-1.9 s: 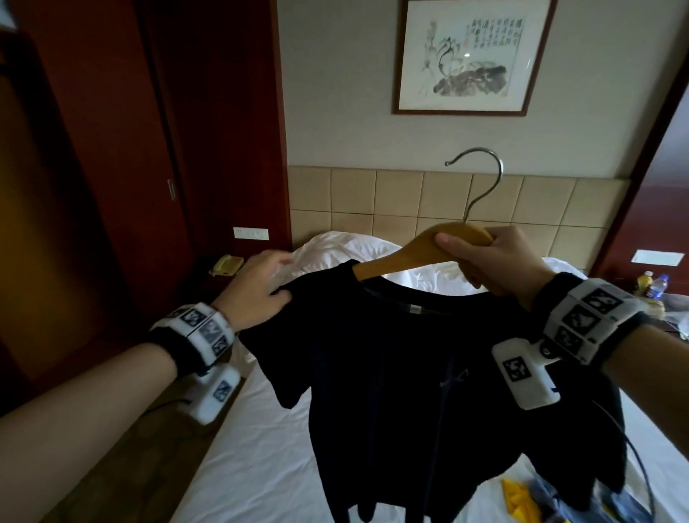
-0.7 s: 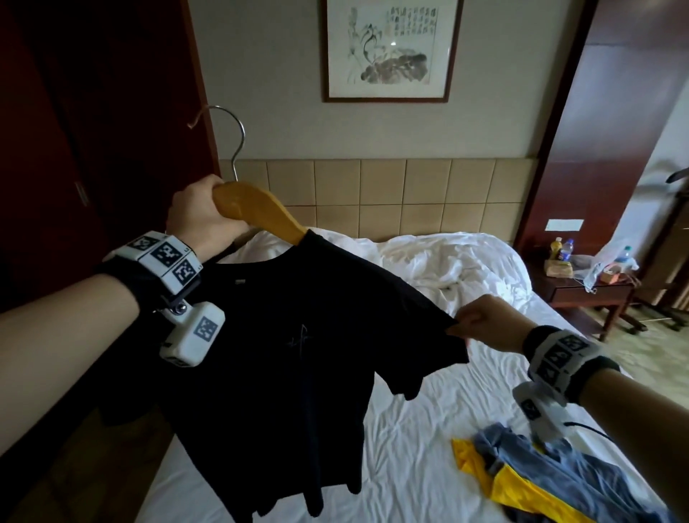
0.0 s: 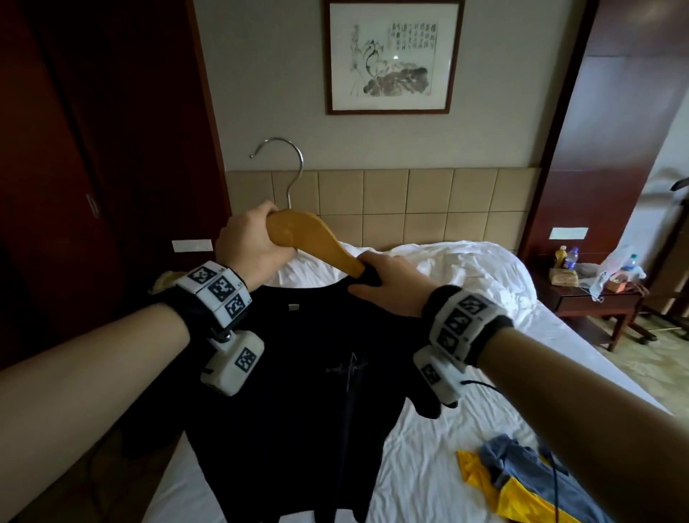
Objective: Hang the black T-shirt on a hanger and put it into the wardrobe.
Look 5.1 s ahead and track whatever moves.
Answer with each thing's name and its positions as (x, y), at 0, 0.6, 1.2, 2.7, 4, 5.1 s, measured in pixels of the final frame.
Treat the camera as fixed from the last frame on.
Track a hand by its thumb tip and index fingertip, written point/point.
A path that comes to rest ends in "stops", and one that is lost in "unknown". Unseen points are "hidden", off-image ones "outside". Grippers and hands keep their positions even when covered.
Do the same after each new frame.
black T-shirt: (296, 404) (317, 420) (346, 392) hidden hidden hidden
wooden hanger: (293, 226) (313, 241) (336, 247) hidden hidden hidden
left hand: (294, 248)/(285, 225) (316, 264)/(304, 237) (261, 308)/(264, 280) unknown
right hand: (351, 287)/(359, 281) (337, 284)/(351, 272) (363, 285)/(376, 276) unknown

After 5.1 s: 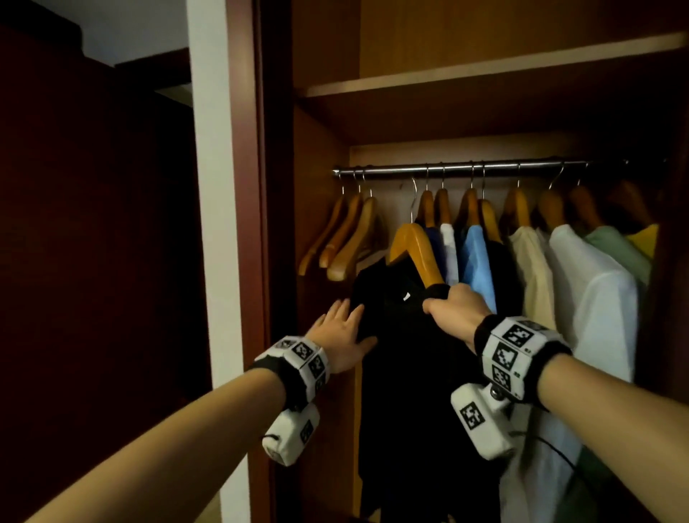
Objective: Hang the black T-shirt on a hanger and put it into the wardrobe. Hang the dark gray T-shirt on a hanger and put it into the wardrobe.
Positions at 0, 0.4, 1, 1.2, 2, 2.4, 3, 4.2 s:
black T-shirt: (420, 399) (401, 302) (397, 318) (380, 305) (373, 330) (373, 330) (373, 330) hidden
wooden hanger: (410, 238) (406, 194) (405, 210) (398, 209) (400, 207) (400, 207) (400, 207) hidden
wooden hanger: (367, 213) (367, 213) (367, 213) (367, 213) (369, 207) (385, 210) (634, 369) hidden
left hand: (377, 325)/(361, 291) (376, 224)/(365, 196) (371, 245)/(366, 225) (360, 236)/(362, 217) (346, 251)/(353, 227) (359, 261)/(361, 230) (659, 414)/(590, 372) unknown
right hand: (427, 297)/(439, 291) (409, 228)/(416, 230) (401, 249)/(414, 250) (374, 224)/(389, 223) (353, 234)/(362, 249) (374, 262)/(388, 274) outside unknown

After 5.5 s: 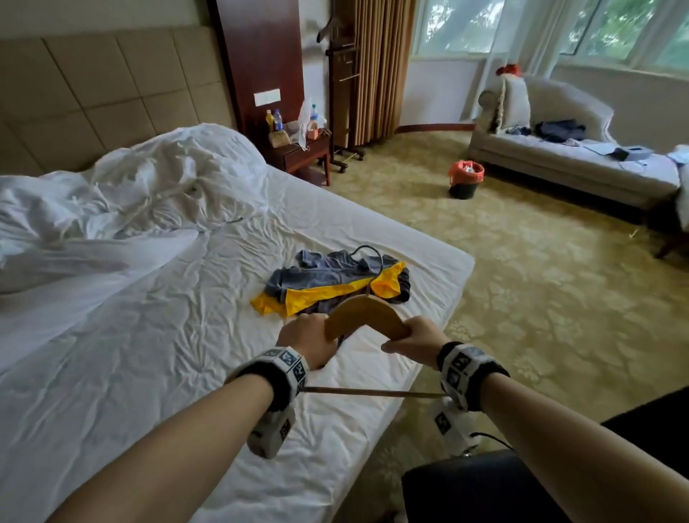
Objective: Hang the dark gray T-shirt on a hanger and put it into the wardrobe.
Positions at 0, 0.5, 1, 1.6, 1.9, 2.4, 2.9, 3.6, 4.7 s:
wooden hanger: (365, 312) (371, 291) (365, 298) (359, 304) (349, 318) (340, 320) (338, 318) (331, 315) (219, 231)
dark gray T-shirt: (371, 302) (371, 302) (329, 326) (320, 328) (296, 363) (292, 366) (298, 364) (272, 379) (242, 302)
yellow T-shirt: (328, 291) (328, 291) (328, 291) (328, 291) (328, 291) (328, 291) (310, 329) (301, 300) (273, 251)
blue-gray T-shirt: (323, 272) (323, 272) (323, 272) (323, 272) (323, 272) (323, 272) (305, 297) (297, 283) hidden
left hand: (334, 330)/(330, 332) (351, 299)/(355, 288) (324, 340)/(317, 321) (290, 357)/(290, 354) (263, 408)/(261, 414) (316, 354)/(313, 353) (285, 375)/(279, 387) (257, 375)/(259, 375) (220, 236)/(215, 241)
right hand: (380, 346)/(396, 349) (356, 277)/(368, 293) (356, 293)/(361, 308) (353, 300)/(356, 312) (341, 314)/(348, 327) (329, 318)/(332, 326) (325, 314)/(339, 325) (322, 317)/(333, 321) (211, 239)/(213, 230)

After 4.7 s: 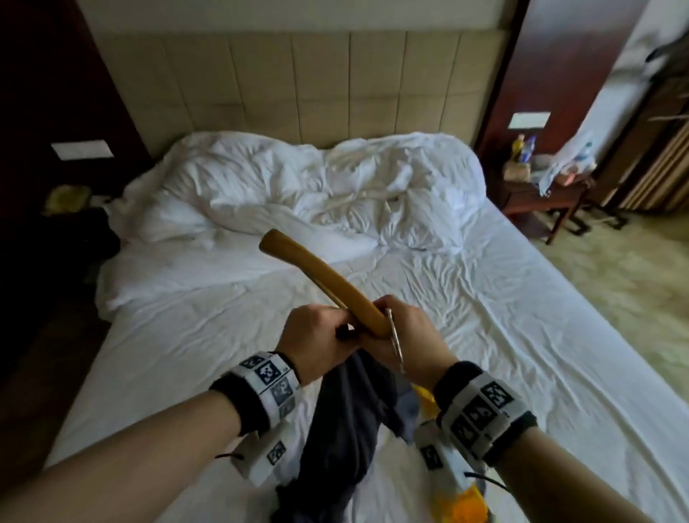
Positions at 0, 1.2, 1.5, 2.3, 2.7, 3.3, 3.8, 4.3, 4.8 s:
wooden hanger: (371, 319) (421, 191) (450, 145) (281, 205) (271, 194) (193, 97) outside outside outside
dark gray T-shirt: (350, 421) (268, 358) (185, 362) (233, 394) (185, 391) (96, 405) (57, 384) (118, 434) (153, 398)
left hand: (367, 330)/(359, 328) (163, 216)/(155, 216) (165, 195)/(162, 195) (228, 238)/(253, 192) (248, 229)/(236, 196) (146, 149)/(123, 113) outside outside outside
right hand: (354, 328)/(365, 313) (392, 227)/(397, 224) (402, 191)/(417, 201) (273, 242)/(277, 248) (260, 221)/(268, 206) (196, 353)/(197, 299) (291, 332)/(285, 298) (379, 289)/(353, 271) (376, 251)/(363, 235)

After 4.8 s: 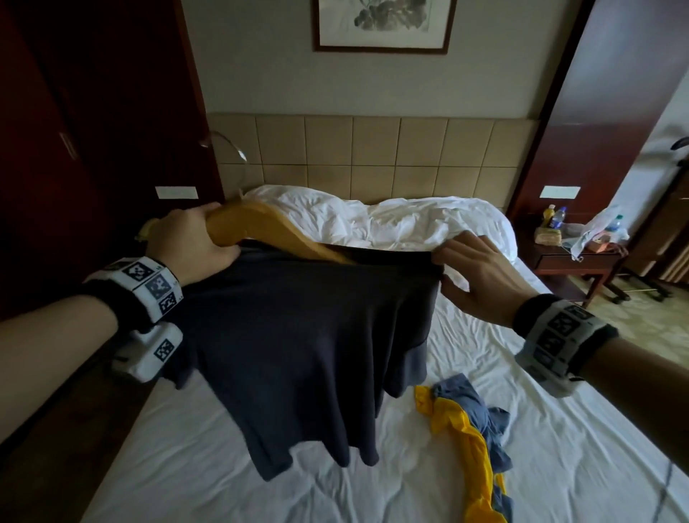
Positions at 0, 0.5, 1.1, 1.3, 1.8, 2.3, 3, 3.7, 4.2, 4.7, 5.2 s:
wooden hanger: (245, 219) (304, 230) (336, 247) (351, 237) (359, 230) (356, 235) (333, 232) (258, 194) (250, 188) (260, 214) (267, 230)
dark gray T-shirt: (307, 345) (313, 353) (334, 381) (337, 375) (337, 352) (335, 365) (323, 372) (296, 338) (288, 338) (295, 358) (302, 370)
left hand: (240, 251)/(233, 236) (293, 258)/(288, 234) (285, 301)/(289, 256) (232, 324)/(240, 288) (187, 330)/(178, 324) (207, 323)/(208, 269) (322, 251)/(323, 229) (262, 220)/(255, 190) (253, 216)/(246, 183) (262, 242)/(258, 216) (265, 255)/(263, 221)
right hand: (441, 274)/(433, 265) (368, 258)/(361, 251) (308, 251)/(327, 258) (323, 240)/(340, 254) (330, 228)/(353, 241) (325, 235)/(353, 251) (317, 239)/(336, 230) (421, 331)/(427, 337) (411, 347)/(419, 350) (364, 296)/(362, 266) (332, 288)/(341, 281)

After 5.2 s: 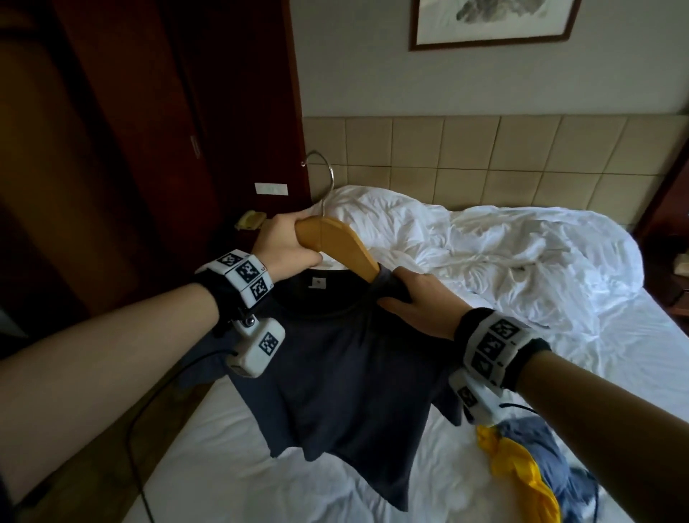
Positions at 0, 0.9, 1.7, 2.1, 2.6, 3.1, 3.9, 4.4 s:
wooden hanger: (323, 234) (351, 228) (256, 226) (74, 254) outside hidden hidden hidden
dark gray T-shirt: (339, 377) (349, 383) (287, 362) (172, 422) outside hidden hidden hidden
left hand: (318, 258)/(321, 225) (298, 281)/(294, 260) (220, 269)/(212, 269) (63, 306)/(37, 269) outside unknown
right hand: (380, 299)/(392, 293) (371, 268)/(384, 264) (351, 308)/(355, 292) (185, 322)/(189, 312) outside unknown

